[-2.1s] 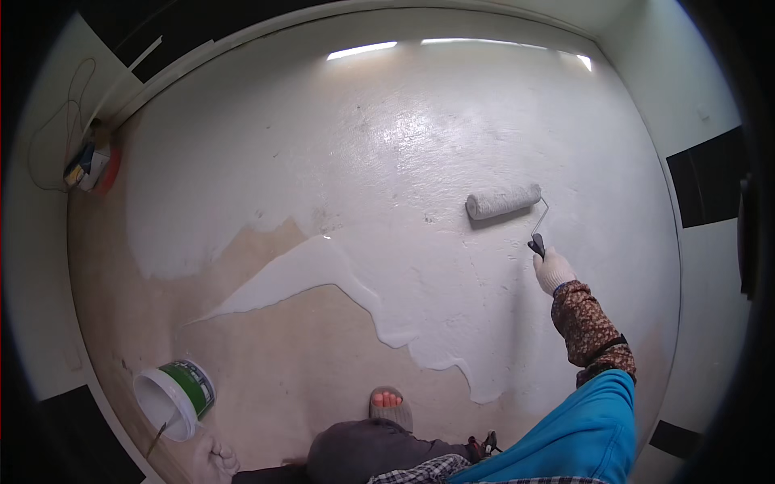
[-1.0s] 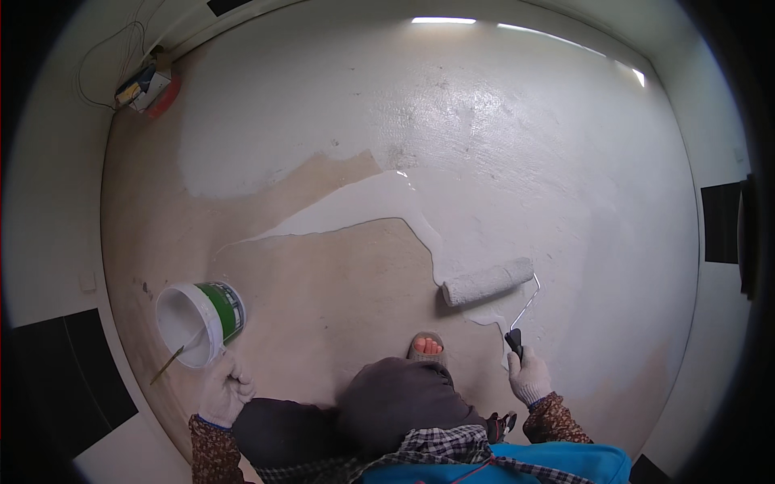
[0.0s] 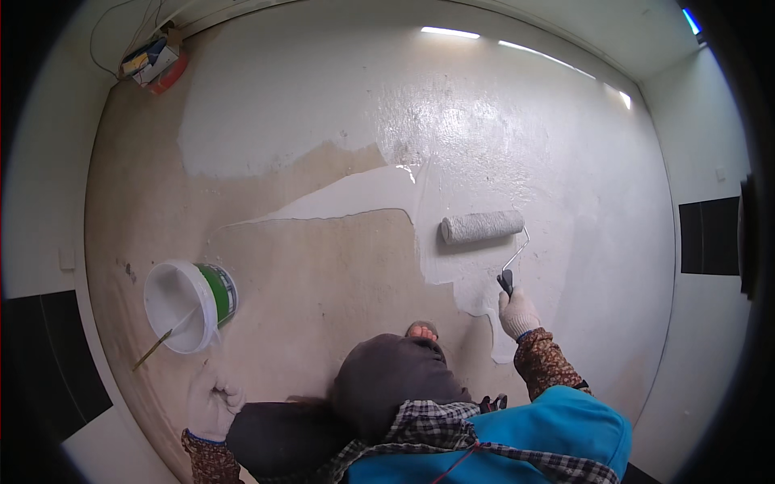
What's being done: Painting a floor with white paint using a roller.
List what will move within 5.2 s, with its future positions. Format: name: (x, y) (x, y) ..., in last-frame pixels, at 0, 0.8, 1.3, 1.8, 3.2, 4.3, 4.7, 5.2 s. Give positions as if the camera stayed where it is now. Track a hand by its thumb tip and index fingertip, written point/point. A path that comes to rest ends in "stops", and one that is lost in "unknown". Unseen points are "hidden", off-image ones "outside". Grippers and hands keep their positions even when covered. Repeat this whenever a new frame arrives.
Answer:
paint roller with black handle: (482, 226) (453, 220) (447, 92) (458, 90) (399, 166) (378, 65) (345, 123) (348, 210)
left hand: (207, 366)/(215, 385) (228, 370)/(231, 387) (221, 371)/(227, 387) (213, 377)/(223, 400) (210, 384)/(218, 401) (210, 394)/(219, 402) (193, 348)/(206, 339) (193, 343)/(197, 333)
right hand: (504, 295)/(514, 297) (478, 287)/(488, 293) (459, 139)/(467, 149) (481, 138)/(491, 146) (437, 228)/(451, 232) (397, 99)/(404, 110) (380, 168)/(395, 176) (396, 265)/(413, 268)

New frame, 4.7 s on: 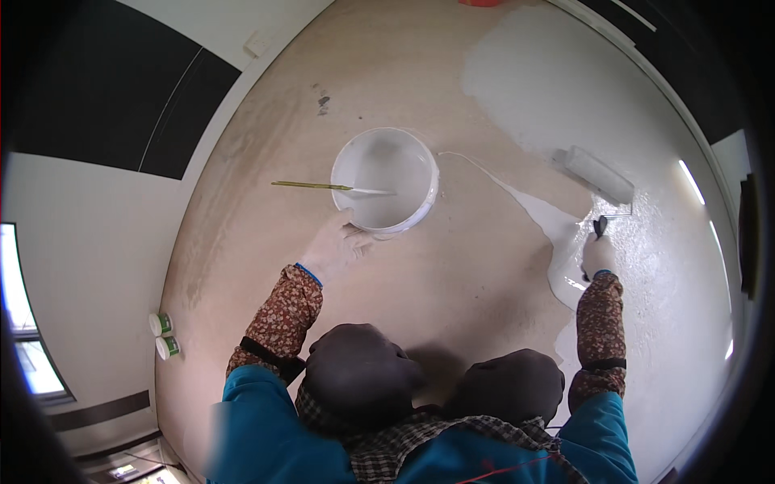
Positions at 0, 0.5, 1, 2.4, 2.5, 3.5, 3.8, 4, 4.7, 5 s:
paint roller with black handle: (599, 177) (561, 242) (591, 340) (462, 144) (458, 140) (510, 146) (542, 151) (522, 101) (439, 122) (483, 187)
open white and green paint bucket with stir stick: (385, 181) (384, 186) (316, 258) (305, 275) stops
left hand: (348, 217)/(362, 220) (349, 213)/(357, 208) (278, 282)/(293, 271) (321, 401)/(301, 395) (320, 401)/(299, 396) (327, 386)/(302, 377) (330, 386)/(302, 377) (339, 397)/(312, 389) (327, 397)/(304, 388) (328, 391)/(310, 383)
right hand: (594, 233)/(594, 247) (554, 311)/(557, 325) (584, 406)/(589, 414) (525, 173)/(540, 175) (521, 168)/(536, 171) (562, 188)/(578, 195) (584, 202)/(597, 212) (550, 147)/(558, 167) (483, 169)/(500, 175) (534, 244)/(549, 247)

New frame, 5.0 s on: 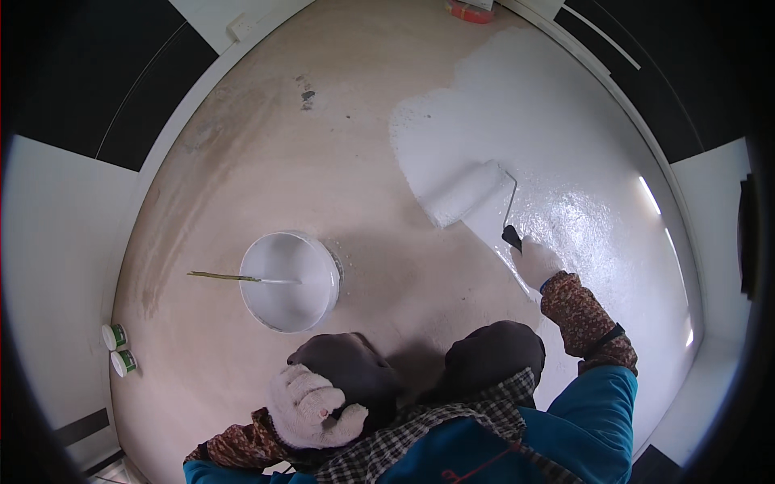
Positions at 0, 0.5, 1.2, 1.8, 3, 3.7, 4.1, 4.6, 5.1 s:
paint roller with black handle: (469, 195) (556, 315) (578, 168) (538, 236) (545, 154) (447, 129) (451, 104) (450, 127) (447, 136)
left hand: (353, 409)/(341, 404) (389, 403)/(391, 409) (404, 396)/(403, 397) (394, 382)/(386, 377) (331, 399)/(316, 390) (319, 409)/(304, 399) (313, 418)/(294, 407) stops
right hand: (517, 249)/(529, 251) (568, 375)/(574, 379) (560, 213)/(559, 222) (530, 302)/(533, 309) (541, 205)/(541, 216) (473, 190)/(483, 196) (467, 155)/(476, 163) (487, 177)/(498, 183) (486, 183)/(497, 188)

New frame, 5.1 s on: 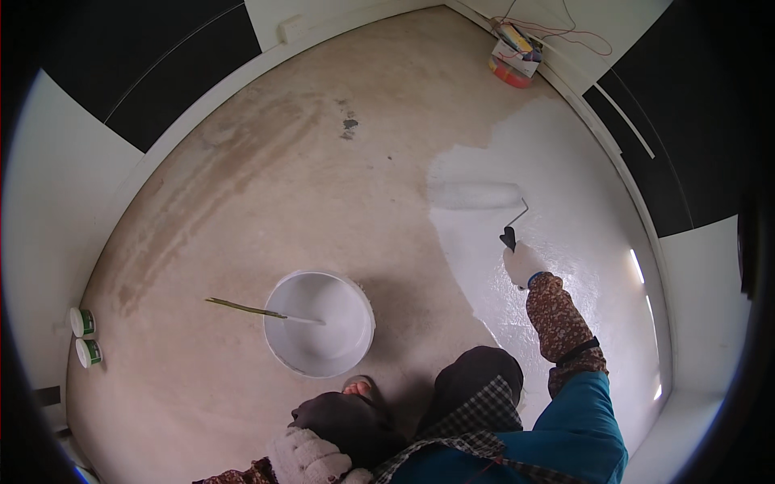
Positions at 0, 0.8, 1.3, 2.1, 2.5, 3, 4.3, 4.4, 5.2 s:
paint roller with black handle: (477, 196) (495, 193) (469, 199) (474, 267) (539, 315) (562, 231) (536, 343) (533, 354) (503, 472)
left hand: (360, 468)/(349, 463) (367, 473)/(350, 467) (369, 471)/(354, 466) (380, 460)/(378, 456) (410, 444)/(413, 439) (407, 442)/(415, 441) (489, 422)/(481, 415) (492, 422)/(483, 415) (502, 441)/(497, 439)
right hand: (507, 248)/(513, 253) (518, 244)/(522, 253) (497, 257)/(505, 260) (506, 326)/(513, 326) (532, 377)/(536, 381) (553, 279)/(552, 285) (512, 401)/(516, 396) (507, 411)/(511, 407) outside

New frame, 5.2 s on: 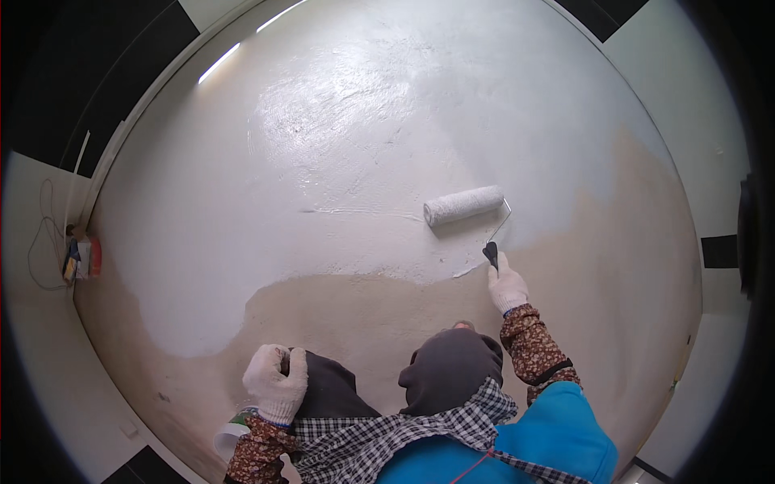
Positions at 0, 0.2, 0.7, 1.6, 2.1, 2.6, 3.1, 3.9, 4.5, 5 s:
paint roller with black handle: (464, 206) (456, 124) (397, 116) (420, 160) (493, 221) (303, 264) (257, 335) (269, 288) (212, 369) (210, 350)
open white and green paint bucket with stir stick: (231, 434) (231, 434) (231, 434) (231, 434) (231, 434) (231, 434) (246, 445) (275, 465) (314, 480) (319, 470)
left hand: (294, 351)/(287, 361) (318, 370)/(312, 380) (336, 448)/(340, 459) (340, 425)/(339, 432) (341, 426)/(337, 435) (314, 477)/(320, 471) (266, 464)/(270, 451) (301, 478)/(301, 470) outside/(335, 482) outside/(341, 478)
right hand: (493, 270)/(502, 253) (479, 176)/(487, 167) (441, 158)/(446, 148) (477, 201)/(483, 190) (551, 240)/(561, 234) (351, 219)/(354, 203) (289, 301)/(294, 277) (305, 248)/(311, 226) (221, 335)/(222, 315) (219, 321)/(221, 299)

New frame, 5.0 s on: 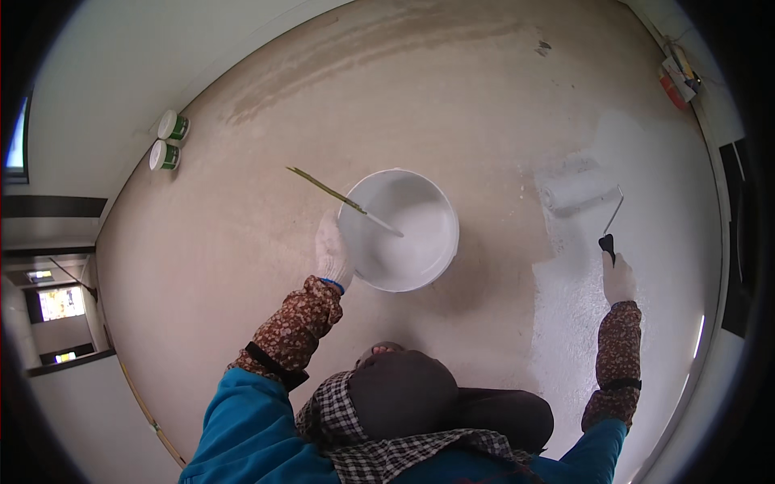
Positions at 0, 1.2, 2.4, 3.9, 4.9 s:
paint roller with black handle: (581, 190) (571, 223) (537, 343) (506, 173) (532, 395)
open white and green paint bucket with stir stick: (398, 230) (396, 227) (399, 220) (401, 220) (387, 218)
left hand: (329, 218)/(349, 219) (334, 209)/(355, 205) (332, 203)/(354, 207) (344, 207)/(352, 209) (327, 200)/(341, 197)
right hand: (606, 253)/(612, 264) (580, 296)/(585, 309) (534, 407)/(542, 414) (531, 248)/(544, 256) (516, 450)/(521, 457)

